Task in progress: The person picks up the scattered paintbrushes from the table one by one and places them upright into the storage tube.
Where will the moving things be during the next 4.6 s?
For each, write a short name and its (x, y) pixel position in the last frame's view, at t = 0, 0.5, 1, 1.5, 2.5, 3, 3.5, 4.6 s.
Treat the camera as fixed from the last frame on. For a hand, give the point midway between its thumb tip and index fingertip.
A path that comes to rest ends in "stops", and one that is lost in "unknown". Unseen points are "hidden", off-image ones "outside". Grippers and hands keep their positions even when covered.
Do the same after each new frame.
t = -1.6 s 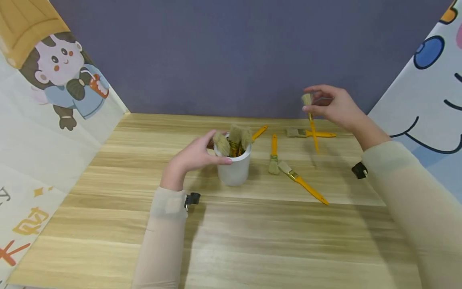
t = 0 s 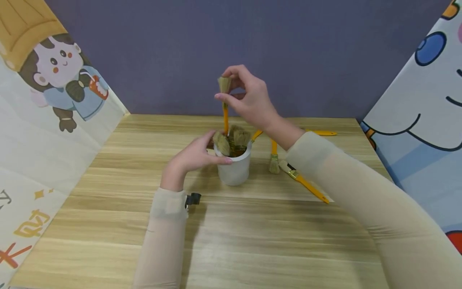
orange-handled paintbrush: (226, 109) (232, 136) hidden hidden hidden hidden hidden hidden
orange-handled paintbrush: (315, 132) (315, 132) (315, 132) (312, 129) (307, 126) (309, 126) (308, 128) (298, 112)
right hand: (220, 86) (222, 109) (227, 112) (257, 114) (298, 126) (296, 128) (296, 129) (289, 102)

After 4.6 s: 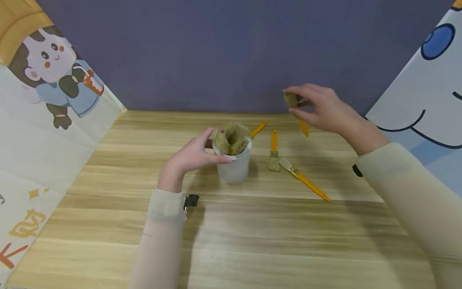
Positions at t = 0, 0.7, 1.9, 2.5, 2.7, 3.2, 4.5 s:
orange-handled paintbrush: (300, 115) (269, 85) (230, 135) hidden hidden hidden hidden
right hand: (291, 102) (273, 62) (228, 128) (233, 131) (236, 132) (233, 143) (243, 125)

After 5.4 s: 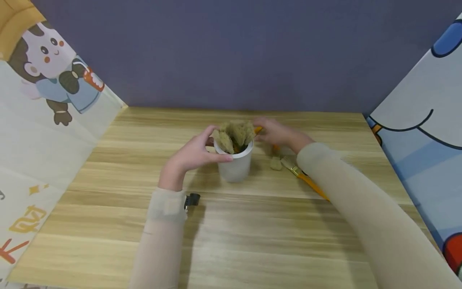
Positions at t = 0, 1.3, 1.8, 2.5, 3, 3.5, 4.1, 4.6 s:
orange-handled paintbrush: (257, 131) (266, 120) (275, 84) (235, 134) (235, 145) hidden hidden hidden
right hand: (254, 131) (257, 112) (283, 65) (247, 106) (230, 121) (232, 128) (233, 130) (248, 120)

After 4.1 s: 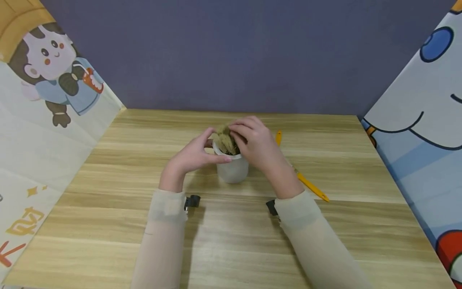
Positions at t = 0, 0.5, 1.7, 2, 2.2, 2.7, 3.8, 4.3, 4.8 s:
orange-handled paintbrush: (303, 180) hidden (303, 181) (302, 181) (301, 182) (297, 158) (236, 119) (230, 135) hidden
right hand: (231, 131) (246, 121) (284, 163) (284, 164) (284, 163) (285, 129) (234, 97) (226, 118) (229, 131)

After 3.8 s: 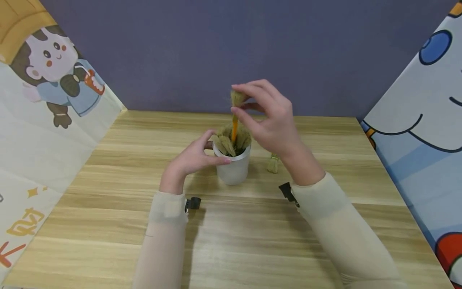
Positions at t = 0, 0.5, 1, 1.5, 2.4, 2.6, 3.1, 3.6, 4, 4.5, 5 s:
orange-handled paintbrush: (235, 120) (229, 136) hidden hidden hidden hidden hidden hidden hidden hidden hidden
orange-handled paintbrush: (274, 158) (274, 158) (274, 158) (274, 158) (274, 158) (274, 158) (278, 152) (281, 154) (281, 158) (277, 136) (256, 120)
right hand: (233, 99) (226, 119) (229, 132) (232, 136) (280, 148) (280, 159) (277, 167) (275, 169) (272, 163) (277, 119) (260, 100)

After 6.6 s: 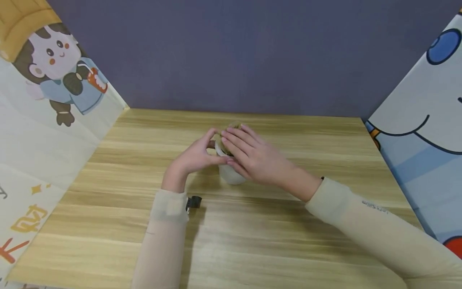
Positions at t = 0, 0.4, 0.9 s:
white storage tube: (234, 165) (234, 163) (244, 165)
right hand: (228, 150) (240, 135) (255, 137)

